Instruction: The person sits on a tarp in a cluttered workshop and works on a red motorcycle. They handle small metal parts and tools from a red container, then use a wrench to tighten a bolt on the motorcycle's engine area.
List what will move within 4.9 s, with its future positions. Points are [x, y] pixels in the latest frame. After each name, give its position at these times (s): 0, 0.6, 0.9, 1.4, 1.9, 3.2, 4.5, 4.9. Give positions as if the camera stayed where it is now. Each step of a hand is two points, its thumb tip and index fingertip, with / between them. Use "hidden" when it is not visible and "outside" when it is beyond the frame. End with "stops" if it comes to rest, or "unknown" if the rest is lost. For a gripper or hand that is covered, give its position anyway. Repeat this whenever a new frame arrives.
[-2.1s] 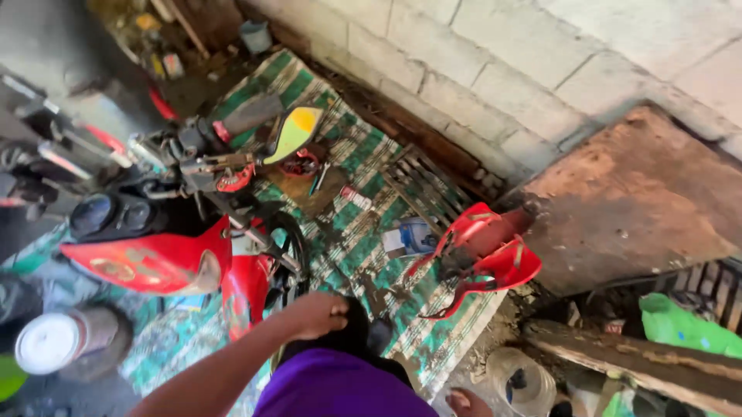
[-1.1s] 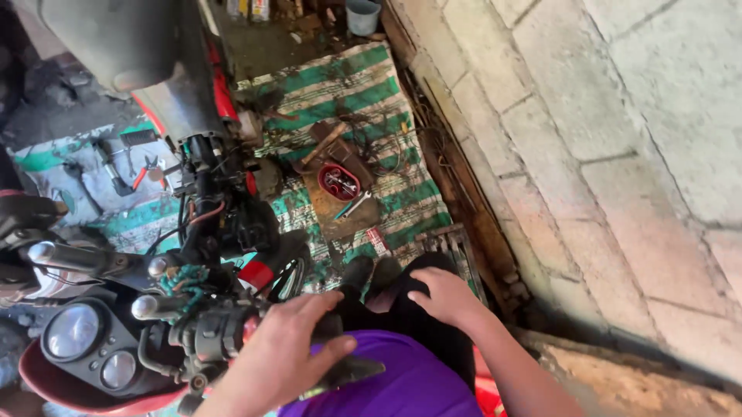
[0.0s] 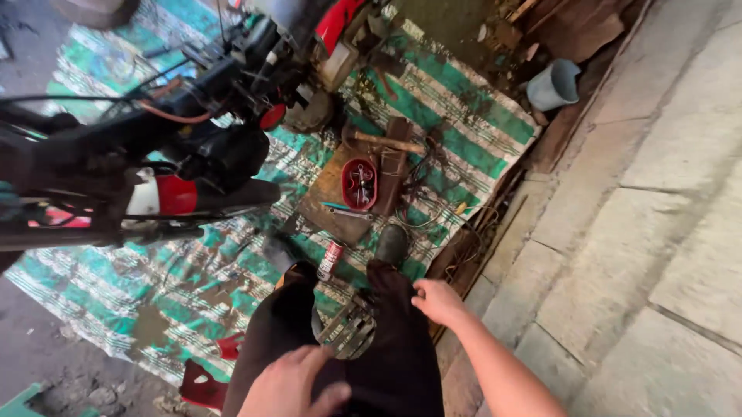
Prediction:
left hand: [342, 393]/[333, 350] [341, 247]/[335, 229] [335, 246]/[344, 218] [338, 247]/[341, 215] [336, 196]/[339, 180] [341, 210]/[342, 200] [339, 204]/[341, 195] [339, 190]/[337, 185]
right hand: [417, 302]/[418, 289] [395, 158]/[396, 160] [395, 143]/[398, 146] [404, 132]/[405, 135] [386, 180]/[383, 178] [359, 215]/[357, 208] [389, 186]/[388, 174] [415, 161]/[417, 151]

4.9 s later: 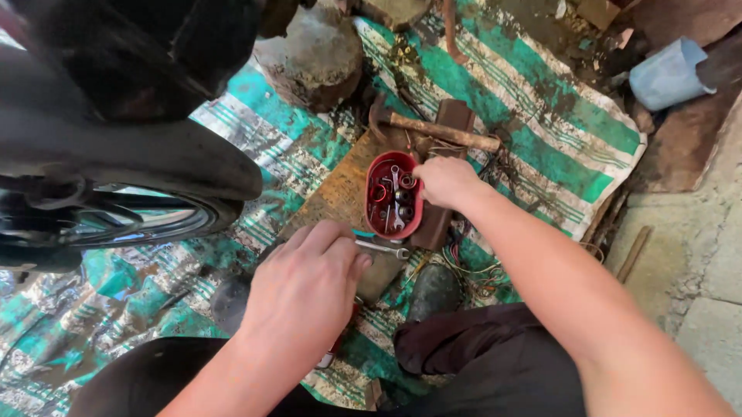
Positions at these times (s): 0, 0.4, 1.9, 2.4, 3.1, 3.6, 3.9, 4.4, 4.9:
round metal bushing washer: hidden hidden [404, 195] [450, 234] [444, 221] [441, 213] [436, 233] [436, 241] [432, 246]
red metal ring cap: [378, 192] [386, 165] hidden [409, 200] stops
left hand: [359, 261]/[353, 253] [360, 273]/[361, 259] [343, 225]/[340, 224] [362, 236]/[357, 237] [367, 239]/[363, 232] [364, 238]/[367, 234] [376, 248]/[396, 234] [437, 273]/[431, 220] [416, 256]/[414, 231]
right hand: [426, 193]/[425, 180] [394, 187]/[392, 161] [408, 195]/[401, 198] [457, 232]/[450, 237] [462, 178]/[462, 183] [453, 210]/[443, 210] [447, 222]/[436, 235] [440, 233]/[423, 237] [445, 237]/[435, 245]

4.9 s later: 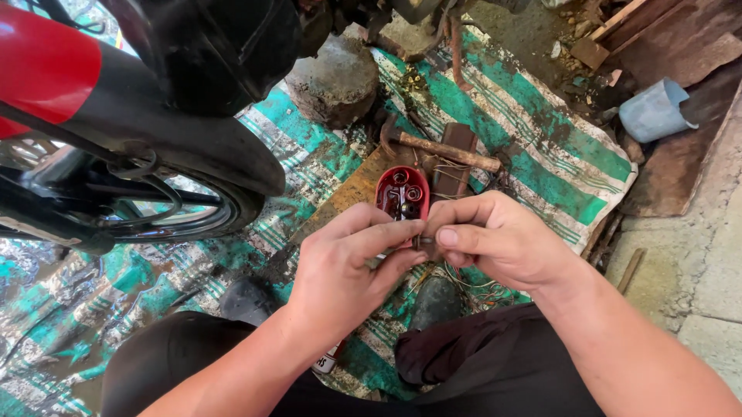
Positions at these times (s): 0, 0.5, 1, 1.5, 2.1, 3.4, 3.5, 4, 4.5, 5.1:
small metal bolt: [417, 241] hidden hidden hidden [405, 231] [417, 241] [416, 237] [413, 240] [388, 231] [351, 217]
round metal bushing washer: [430, 246] hidden hidden hidden hidden [427, 228] [427, 225] [422, 233] hidden hidden
left hand: [414, 254]/[414, 229] [388, 228]/[384, 210] [418, 250]/[393, 259] [412, 250]/[395, 247] [410, 235]/[399, 225] [423, 250]/[410, 235] [418, 246]/[407, 233] [400, 234]/[411, 214] [366, 177]/[400, 195] [325, 183]/[365, 174]
right hand: [444, 237]/[433, 245] [417, 197]/[410, 189] [420, 227]/[415, 213] [423, 231]/[411, 219] [432, 254]/[432, 232] [444, 237]/[436, 224] [446, 235]/[437, 222] [440, 240]/[431, 228] [433, 176]/[428, 154] [416, 183]/[417, 185]

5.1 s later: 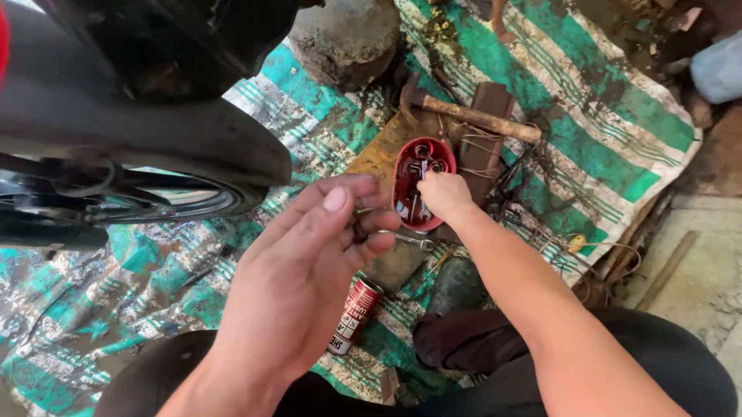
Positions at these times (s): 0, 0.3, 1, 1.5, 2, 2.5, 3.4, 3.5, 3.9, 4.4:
left hand: [331, 195]/[374, 186] [326, 194]/[365, 179] [336, 195]/[370, 176] [352, 206]/[386, 181] [315, 189]/[374, 179] [317, 194]/[368, 186] [333, 194]/[369, 184] stops
right hand: [426, 191]/[427, 193] [436, 186]/[437, 189] [427, 179]/[426, 172] [437, 164]/[428, 158] [439, 156]/[434, 150] [429, 168]/[424, 165] [418, 169]/[412, 170] [417, 166]/[413, 169] [419, 165]/[415, 169] [422, 164]/[426, 167]

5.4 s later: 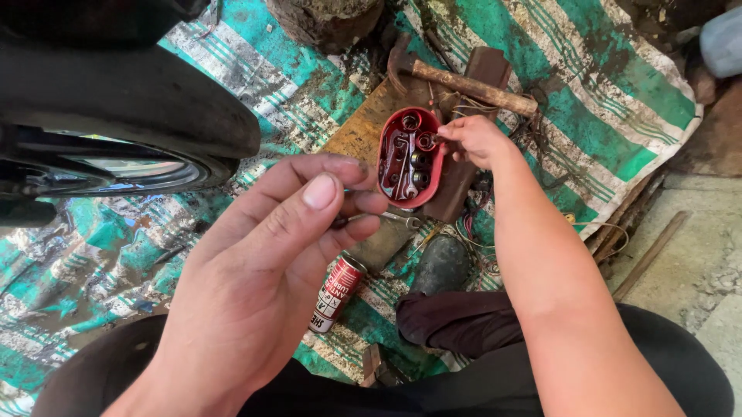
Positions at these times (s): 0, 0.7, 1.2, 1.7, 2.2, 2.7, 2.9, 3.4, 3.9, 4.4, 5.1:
small metal bolt: [341, 221] [343, 224] [349, 225] [356, 229] [349, 225] [359, 227] [356, 227] hidden hidden hidden hidden
red metal ring cap: [425, 141] [425, 141] [431, 134] [440, 122] [457, 101] [434, 138] [412, 233] stops
left hand: [316, 186]/[357, 172] [322, 190]/[362, 177] [330, 193]/[368, 176] [337, 197]/[375, 180] [324, 197]/[364, 177] [334, 195]/[374, 178] [333, 199]/[371, 178] [349, 198]/[384, 178] [346, 199]/[381, 179] [347, 237]/[378, 221] [353, 234]/[383, 228]
right hand: [443, 130]/[441, 133] [441, 136]/[435, 136] [450, 111]/[430, 127] [438, 145]/[437, 131] [470, 100]/[471, 99] [433, 135]/[427, 136] [430, 140]/[425, 141] [430, 143]/[445, 138] [429, 142]/[439, 122] [435, 191]/[438, 198] [437, 203]/[439, 211]

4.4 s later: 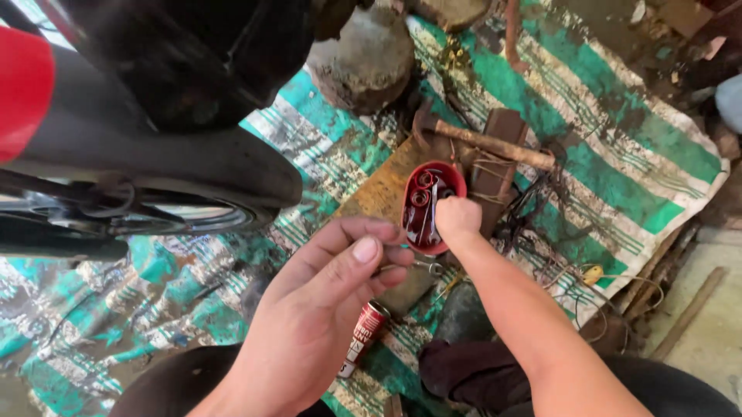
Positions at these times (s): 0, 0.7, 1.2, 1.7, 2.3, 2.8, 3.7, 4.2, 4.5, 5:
small metal washer: hidden hidden hidden [444, 200] [444, 229] [433, 231] [409, 236] [410, 239] [414, 242] [415, 241]
left hand: [365, 244]/[392, 232] [370, 242]/[397, 238] [373, 247]/[398, 241] [356, 223]/[382, 219] [405, 249]/[411, 236] [422, 252]/[424, 239] [399, 219]/[408, 240] [404, 221]/[411, 244] [405, 227]/[411, 245] [407, 227]/[420, 238]
right hand: [447, 208]/[449, 216] [448, 221]/[450, 228] [448, 223]/[448, 229] [452, 205]/[445, 201] [452, 228]/[449, 231] [432, 245]/[436, 260] [481, 254]/[444, 213] [474, 249]/[448, 222] [468, 264]/[449, 234] [466, 250]/[448, 235]

